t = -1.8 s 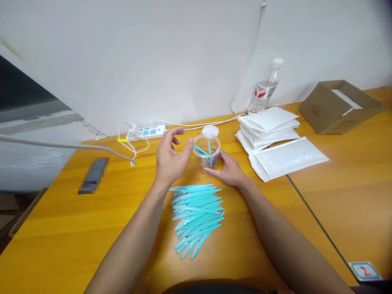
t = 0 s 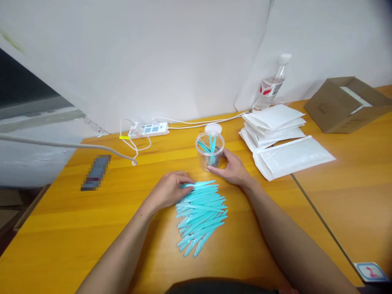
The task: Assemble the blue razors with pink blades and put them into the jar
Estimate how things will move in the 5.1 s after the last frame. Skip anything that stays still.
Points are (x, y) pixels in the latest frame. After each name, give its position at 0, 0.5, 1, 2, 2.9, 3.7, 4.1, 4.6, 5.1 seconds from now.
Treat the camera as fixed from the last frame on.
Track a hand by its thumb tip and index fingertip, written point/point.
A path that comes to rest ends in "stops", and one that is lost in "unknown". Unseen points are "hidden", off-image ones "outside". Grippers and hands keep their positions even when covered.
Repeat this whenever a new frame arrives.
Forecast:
clear plastic jar: (210, 150) (210, 151) (211, 150) (210, 151) (203, 154) (208, 150) stops
blue razor: (197, 185) (192, 170) (205, 147) hidden hidden hidden hidden hidden hidden
blue razor: hidden hidden hidden (197, 180) (197, 180) (191, 183) (174, 162) hidden hidden
left hand: (193, 187)/(196, 187) (186, 178)/(189, 168) (198, 143)/(196, 138) (190, 180)/(192, 178) (183, 178)/(187, 179) (185, 181)/(188, 183) (180, 166)/(182, 158) (189, 153)/(188, 148) (186, 186)/(190, 187)

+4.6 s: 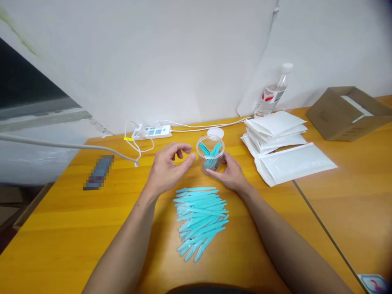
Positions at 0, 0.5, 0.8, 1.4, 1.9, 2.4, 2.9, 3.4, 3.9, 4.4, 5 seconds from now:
blue razor: (197, 189) (199, 188) (193, 183) (194, 184) (200, 139) hidden hidden hidden hidden hidden hidden
blue razor: hidden hidden hidden hidden (195, 189) (195, 189) (195, 189) (198, 188) (167, 139) hidden hidden
blue razor: hidden hidden hidden hidden hidden hidden (195, 189) (195, 189) (195, 189) (199, 189) (175, 134)
left hand: (194, 157)/(193, 152) (189, 189)/(192, 190) (183, 185)/(189, 182) (196, 187)/(193, 191) (203, 144)/(200, 127) unknown

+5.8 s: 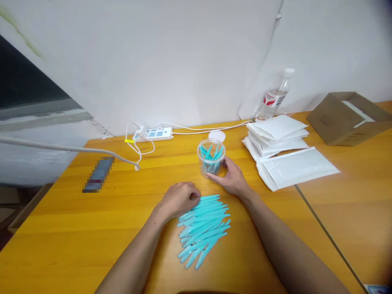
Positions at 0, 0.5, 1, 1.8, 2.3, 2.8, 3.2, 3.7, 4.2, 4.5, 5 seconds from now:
blue razor: (201, 198) (181, 137) hidden hidden hidden hidden hidden hidden hidden hidden hidden
blue razor: hidden (198, 199) (198, 199) (195, 135) hidden hidden hidden hidden hidden hidden hidden
blue razor: hidden hidden hidden (199, 203) (201, 202) (186, 171) (208, 150) hidden hidden hidden hidden
blue razor: hidden hidden hidden hidden hidden (197, 199) (197, 199) (197, 199) (197, 136) hidden hidden
left hand: (198, 198)/(201, 202) (187, 153)/(163, 116) (193, 180)/(196, 177) (198, 143)/(179, 113) (197, 203)/(200, 205) (190, 178)/(186, 158) (201, 153)/(192, 129) (190, 198)/(194, 201) (200, 146)/(201, 138) (195, 178)/(196, 178) (196, 200)/(199, 201)

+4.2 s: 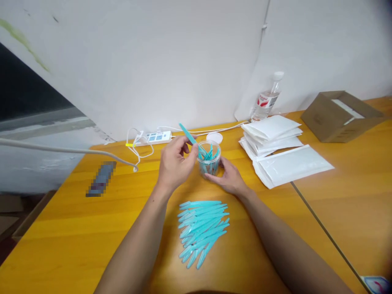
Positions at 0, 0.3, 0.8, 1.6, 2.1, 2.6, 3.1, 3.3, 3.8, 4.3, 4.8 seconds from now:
blue razor: hidden hidden hidden (203, 205) (170, 153) (202, 153) hidden hidden hidden hidden hidden
blue razor: hidden hidden hidden hidden hidden (208, 208) (208, 208) (209, 203) (203, 150) hidden hidden
blue razor: hidden hidden hidden hidden hidden hidden hidden hidden (199, 201) (199, 200) (185, 139)
left hand: (195, 148)/(196, 140) (192, 178)/(193, 178) (195, 200)/(198, 201) (197, 205)/(202, 206) (184, 164)/(178, 149) (199, 157)/(196, 148) (205, 211)/(207, 212) (203, 206)/(203, 209) (201, 154)/(197, 149) (191, 200)/(195, 202) (193, 151)/(192, 143)

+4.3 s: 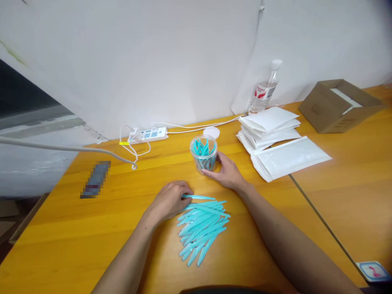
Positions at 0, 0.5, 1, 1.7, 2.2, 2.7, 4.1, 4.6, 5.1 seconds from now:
blue razor: (197, 197) (177, 133) hidden hidden hidden hidden hidden hidden hidden
blue razor: hidden (205, 198) (206, 197) (193, 137) hidden hidden hidden hidden hidden
blue razor: hidden hidden hidden hidden (200, 204) (168, 139) hidden hidden hidden
blue razor: hidden hidden hidden hidden hidden hidden (203, 211) (202, 207) (189, 130)
left hand: (189, 197)/(193, 198) (188, 147)/(187, 139) (199, 200)/(203, 199) (196, 145)/(195, 140) (195, 203)/(198, 204) (179, 153)/(177, 143) (192, 167)/(191, 162) (197, 206)/(200, 209) (192, 138)/(188, 132)

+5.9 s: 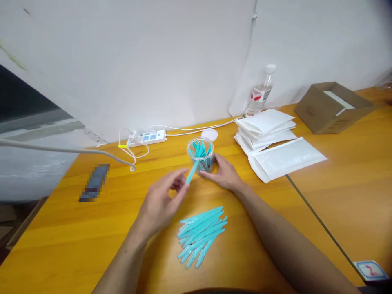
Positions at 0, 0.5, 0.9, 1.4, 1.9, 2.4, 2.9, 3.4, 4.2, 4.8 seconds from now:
blue razor: hidden (203, 214) (203, 214) (186, 172) (201, 143) (200, 143) (200, 144) hidden hidden hidden
blue razor: hidden hidden hidden (201, 214) (201, 214) (204, 206) (179, 142) hidden hidden hidden
blue razor: hidden hidden hidden hidden hidden hidden (202, 220) (202, 220) (162, 163) hidden
left hand: (188, 187)/(191, 178) (189, 165)/(185, 156) (204, 214)/(206, 216) (188, 180)/(188, 178) (194, 189)/(193, 191) (199, 208)/(200, 210) (183, 152)/(182, 145) (200, 204)/(201, 206) (168, 168)/(163, 157) (182, 152)/(182, 144)

